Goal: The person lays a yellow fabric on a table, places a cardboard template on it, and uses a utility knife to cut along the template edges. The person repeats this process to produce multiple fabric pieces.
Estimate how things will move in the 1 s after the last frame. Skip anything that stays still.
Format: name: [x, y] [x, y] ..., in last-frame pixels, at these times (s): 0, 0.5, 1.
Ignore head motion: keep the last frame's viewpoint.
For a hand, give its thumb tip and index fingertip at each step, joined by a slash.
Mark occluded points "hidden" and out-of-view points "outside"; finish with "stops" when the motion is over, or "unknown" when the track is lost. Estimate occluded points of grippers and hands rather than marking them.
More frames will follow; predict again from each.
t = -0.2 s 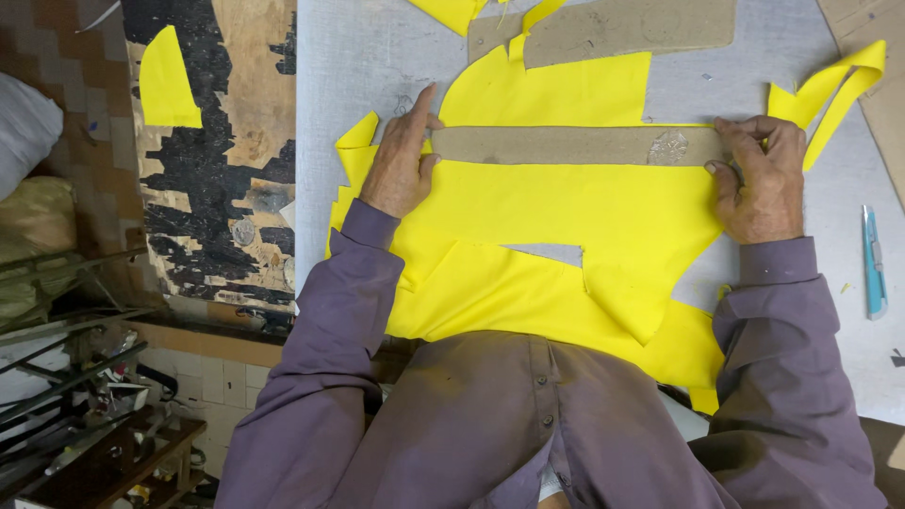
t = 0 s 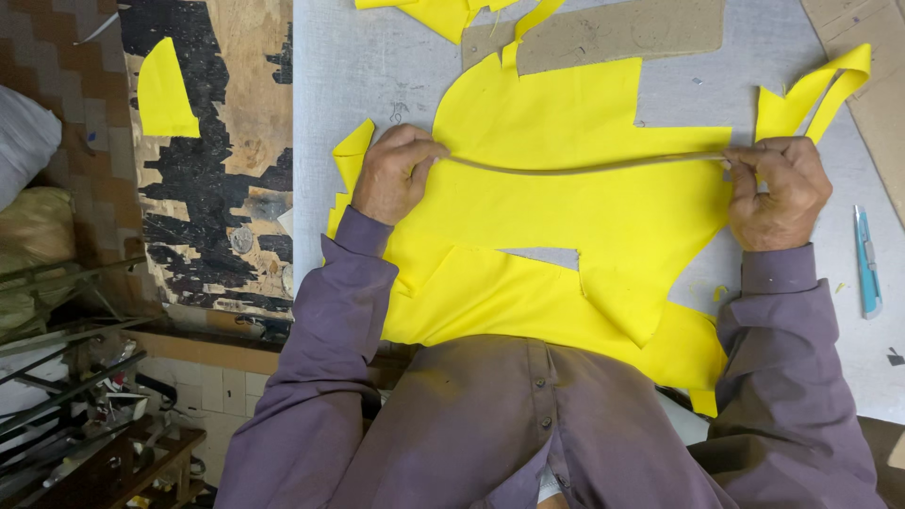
left hand: [431, 161]/[444, 144] [434, 172]/[444, 163] [438, 168]/[443, 152]
right hand: [738, 168]/[730, 151] [724, 178]/[720, 172] [712, 172]/[745, 139]

